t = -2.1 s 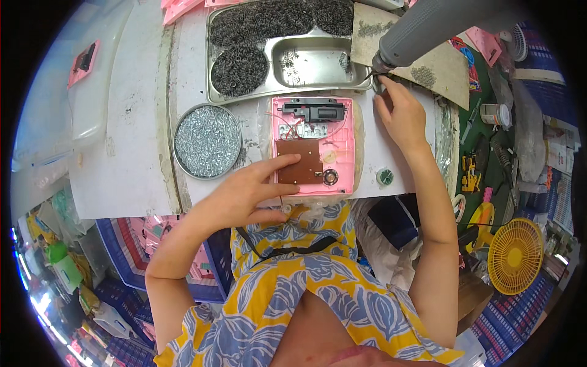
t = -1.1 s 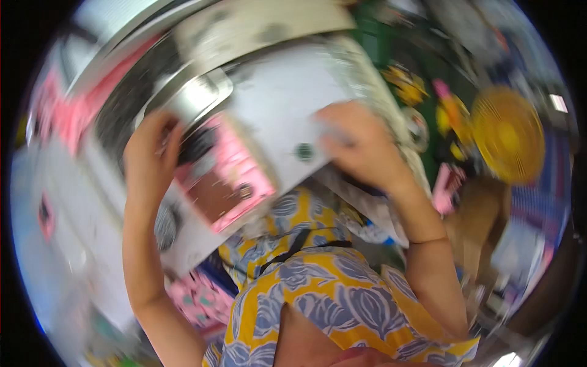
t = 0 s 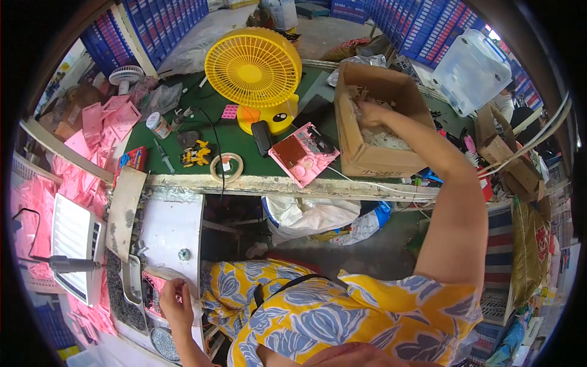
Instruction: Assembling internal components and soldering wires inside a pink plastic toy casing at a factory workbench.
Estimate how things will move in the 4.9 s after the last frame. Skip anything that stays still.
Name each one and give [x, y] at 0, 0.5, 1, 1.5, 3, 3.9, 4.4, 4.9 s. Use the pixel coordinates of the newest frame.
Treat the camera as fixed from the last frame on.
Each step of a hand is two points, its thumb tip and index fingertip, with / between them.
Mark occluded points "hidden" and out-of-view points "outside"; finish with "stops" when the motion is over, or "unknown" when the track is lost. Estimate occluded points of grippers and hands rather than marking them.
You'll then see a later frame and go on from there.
handful of white plastic parts: [367, 108] [364, 109] [384, 90] outside [154, 238] stops
white plastic latch: hidden hidden hidden hidden [155, 252] [173, 293] [155, 267] [154, 263]
left hand: [183, 288]/[181, 286] [179, 293]/[178, 291] [167, 307]/[166, 304] [164, 317]/[160, 315] [177, 303]/[173, 295] [180, 306]/[186, 300] [174, 289]/[172, 293] [178, 293]/[173, 294]
right hand: [352, 129]/[347, 102] [351, 129]/[351, 111] [382, 101]/[387, 81] outside [164, 254]/[160, 252] [188, 286]/[175, 289] [163, 262]/[163, 261] [164, 260]/[158, 255]

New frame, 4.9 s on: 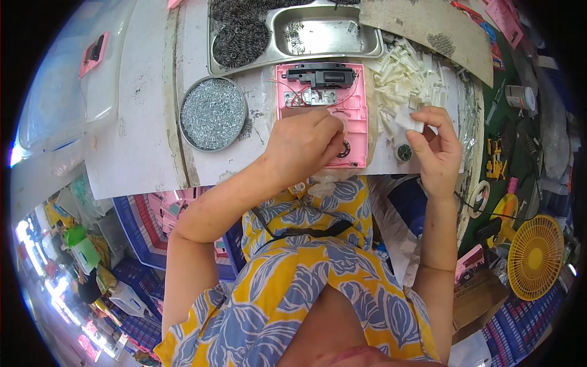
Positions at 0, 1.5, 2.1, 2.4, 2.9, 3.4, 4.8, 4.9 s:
white plastic latch: [409, 121] [352, 127] stops
small silver motor: hidden hidden [463, 85] [436, 120] [426, 141] [456, 127] [378, 162] [377, 162]
left hand: [338, 138]/[336, 131] [326, 167]/[333, 131] [324, 155]/[333, 131] [403, 129]/[416, 104] [402, 152]/[412, 147] [435, 31]/[436, 26] [352, 175]/[358, 152] [352, 175]/[358, 151]
right hand: [407, 133]/[412, 118] [458, 88]/[458, 82] [463, 90]/[471, 91] [429, 134]/[436, 118] [429, 148]/[420, 123] [459, 146]/[450, 107] [376, 181]/[373, 144] [374, 180]/[371, 143]

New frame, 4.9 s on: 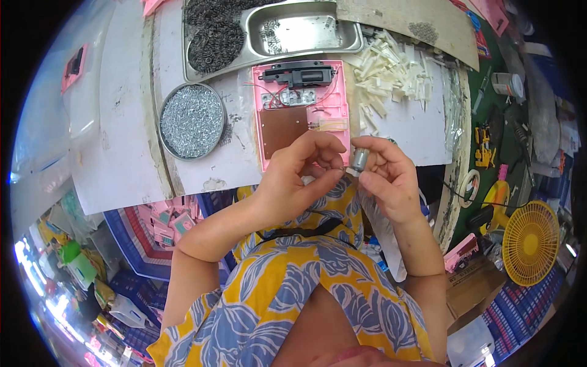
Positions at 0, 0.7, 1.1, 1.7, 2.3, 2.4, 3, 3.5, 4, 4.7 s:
small silver motor: [360, 159] [352, 170] [353, 162] [363, 149] [343, 138] [342, 138] [337, 126] [336, 102] stops
left hand: [335, 174]/[339, 149] [328, 173]/[336, 165] [326, 171]/[332, 154] [329, 100]/[321, 97] [321, 140]/[320, 133] [320, 141]/[319, 133] [319, 135]/[315, 126] [284, 110]/[280, 90] [283, 94]/[290, 85] [322, 110]/[325, 109]
right hand: [357, 177]/[352, 140] [352, 177]/[353, 155] [354, 174]/[358, 149] [360, 163]/[366, 141] [342, 150]/[347, 131] [341, 151]/[347, 131] [346, 136]/[344, 118] [344, 111]/[344, 96] [339, 106]/[335, 90] [363, 119]/[363, 96]

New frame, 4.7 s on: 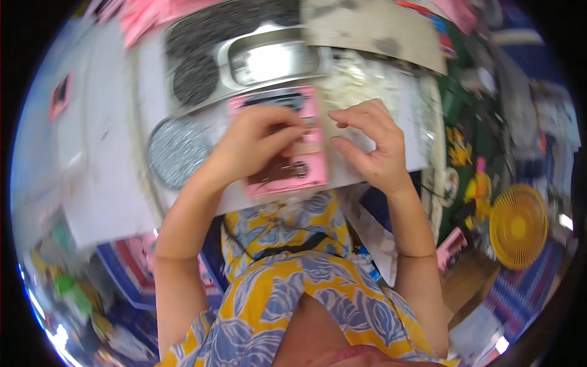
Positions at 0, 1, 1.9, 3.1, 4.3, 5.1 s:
black soldering iron: hidden [405, 174] [371, 169] [378, 169] [367, 167] [382, 158]
left hand: [298, 133]/[301, 132] [299, 130]/[300, 124] [300, 134]/[300, 129] [300, 133]/[298, 126] [306, 127]/[301, 122] [249, 141]/[240, 127]
right hand: [337, 137]/[334, 117] [399, 173]/[411, 166] [356, 167]/[370, 157] [365, 169]/[380, 156] [351, 165]/[367, 154] [369, 158]/[385, 147]

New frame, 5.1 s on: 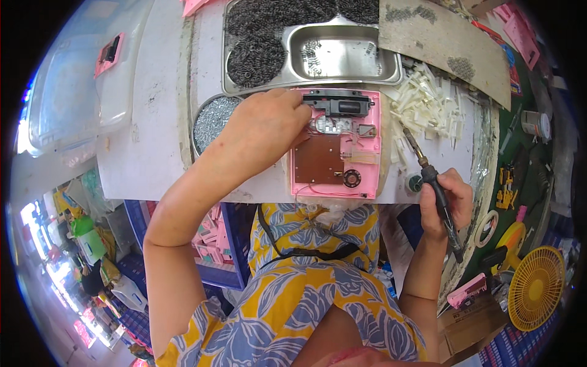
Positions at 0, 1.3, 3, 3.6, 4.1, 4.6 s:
black soldering iron: [435, 188] [379, 121] [402, 175] [409, 173] [404, 170] [405, 166]
thin red wire: [308, 124] [343, 126] [342, 117] stops
left hand: [304, 137]/[297, 120] [337, 132]/[333, 125] [335, 122]/[323, 119] stops
right hand: [422, 185]/[441, 177] [350, 126]/[362, 88] [385, 169]/[391, 155] [393, 172]/[400, 155] [386, 166]/[389, 149] [386, 163]/[391, 145]

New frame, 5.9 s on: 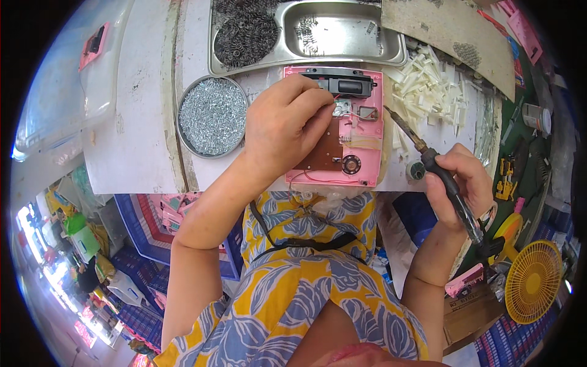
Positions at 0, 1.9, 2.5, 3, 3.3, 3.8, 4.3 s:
black soldering iron: [442, 176] [427, 166] [444, 168] [448, 161] [393, 129] [445, 187] [417, 211]
thin red wire: [338, 97] hidden hidden [316, 102] stops
left hand: [329, 108]/[327, 102] [327, 104]/[325, 100] [337, 128]/[335, 113] [352, 147]/[351, 141] [353, 146]/[349, 141] [351, 151]/[356, 146] [348, 156]/[354, 150]
right hand: [425, 176]/[440, 157] [407, 161]/[417, 144] [428, 169]/[442, 151] [413, 178]/[440, 149] [370, 143]/[382, 108] [417, 190]/[437, 172] [403, 210]/[408, 193]

